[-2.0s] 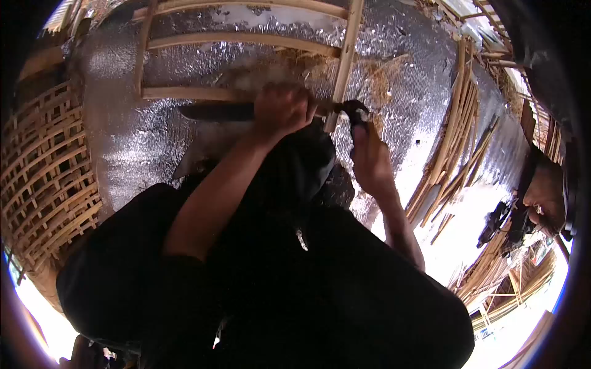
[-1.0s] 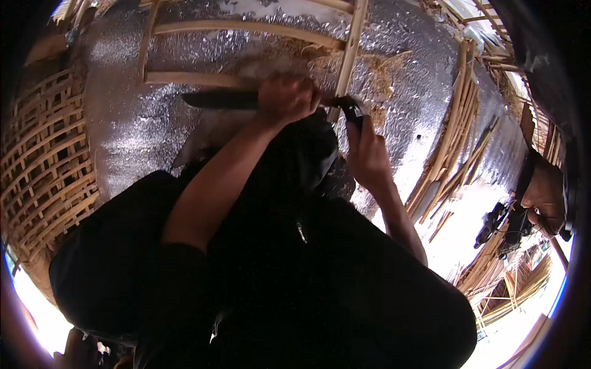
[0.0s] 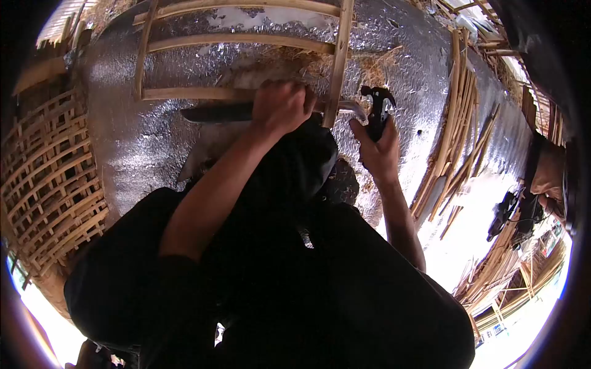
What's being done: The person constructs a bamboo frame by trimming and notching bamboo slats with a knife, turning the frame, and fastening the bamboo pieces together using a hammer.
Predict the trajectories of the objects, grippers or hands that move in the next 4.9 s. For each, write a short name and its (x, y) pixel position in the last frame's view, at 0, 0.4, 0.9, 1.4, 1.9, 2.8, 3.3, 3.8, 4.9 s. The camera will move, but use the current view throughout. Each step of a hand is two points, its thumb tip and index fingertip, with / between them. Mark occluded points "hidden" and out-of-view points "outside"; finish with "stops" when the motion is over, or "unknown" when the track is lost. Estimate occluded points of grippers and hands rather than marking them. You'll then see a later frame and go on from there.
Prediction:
ladder-like bamboo frame: (242, 33) (251, 8) (248, 42) (243, 55) (243, 72) stops
small black claw hammer: (377, 114) (354, 107) (391, 136) (377, 134) (343, 151) (341, 124) (348, 120) (354, 122) (365, 120)
left hand: (312, 98)/(299, 96) (323, 45)/(307, 35) (335, 114)/(306, 114) (329, 74)/(316, 66) (323, 87)/(307, 95) (321, 93)/(306, 98) (322, 87)/(305, 94) stops
right hand: (354, 121)/(367, 123) (328, 121)/(342, 111) (385, 135)/(383, 137) (371, 135)/(369, 140) (349, 163)/(356, 143) (345, 140)/(351, 132) (353, 132)/(354, 130) (365, 130)/(359, 134) (373, 120)/(365, 122)

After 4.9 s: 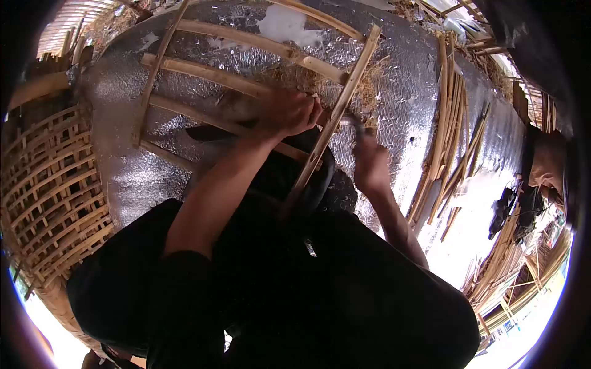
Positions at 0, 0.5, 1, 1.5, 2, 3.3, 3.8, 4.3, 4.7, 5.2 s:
ladder-like bamboo frame: (240, 89) (238, 108) (239, 106) (237, 106) (238, 106) (250, 97) (232, 90) (235, 100) stops
small black claw hammer: (358, 131) (365, 127) (351, 127) (360, 122) (353, 129) (358, 114) (404, 117) (335, 118) (350, 91) (359, 104)
left hand: (319, 102)/(305, 108) (314, 108)/(300, 115) (313, 102)/(301, 106) (314, 113)/(301, 115) (313, 104)/(298, 112) (341, 54)/(307, 69) (329, 60)/(299, 67) (324, 69)/(299, 81) (323, 65)/(301, 77) (320, 70)/(295, 81)
right hand: (365, 131)/(358, 133) (359, 143)/(369, 129) (348, 139)/(359, 123) (352, 136)/(367, 121) (351, 142)/(362, 138) (343, 122)/(360, 105) (393, 116)/(394, 118) (344, 124)/(352, 102) (359, 106)/(364, 88) (362, 113)/(369, 97)

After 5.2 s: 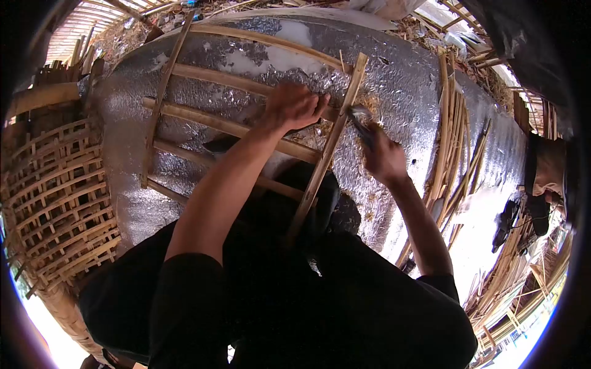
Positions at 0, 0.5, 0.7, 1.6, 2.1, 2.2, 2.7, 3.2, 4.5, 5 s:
ladder-like bamboo frame: (242, 127) (243, 130) (243, 127) (242, 115) (230, 63) (227, 60) (216, 45) (239, 69) (238, 73) (238, 75)
small black claw hammer: (362, 131) (402, 112) (364, 124) (391, 129) (391, 148) (391, 148) (392, 147) (392, 147) (371, 130) (377, 128)
left hand: (325, 98)/(301, 109) (327, 98)/(305, 110) (327, 100)/(305, 113) (328, 90)/(305, 97) outside unknown
right hand: (365, 140)/(372, 124) (391, 128)/(393, 117) (366, 135)/(369, 131) (383, 133)/(383, 140) (385, 151)/(383, 156) unknown

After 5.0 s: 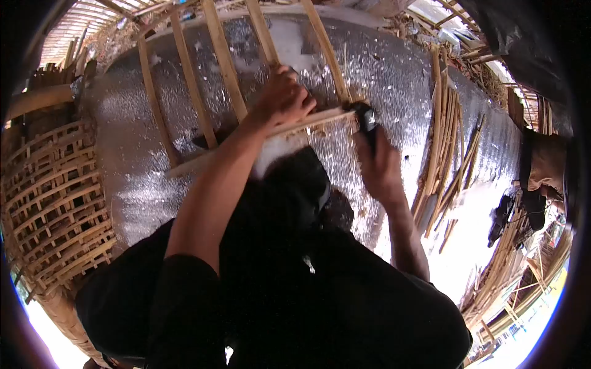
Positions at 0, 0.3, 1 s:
small black claw hammer: (368, 125) (362, 128) (390, 123)
right hand: (362, 137)/(367, 138) (361, 133)/(368, 132) (377, 134)/(385, 128)

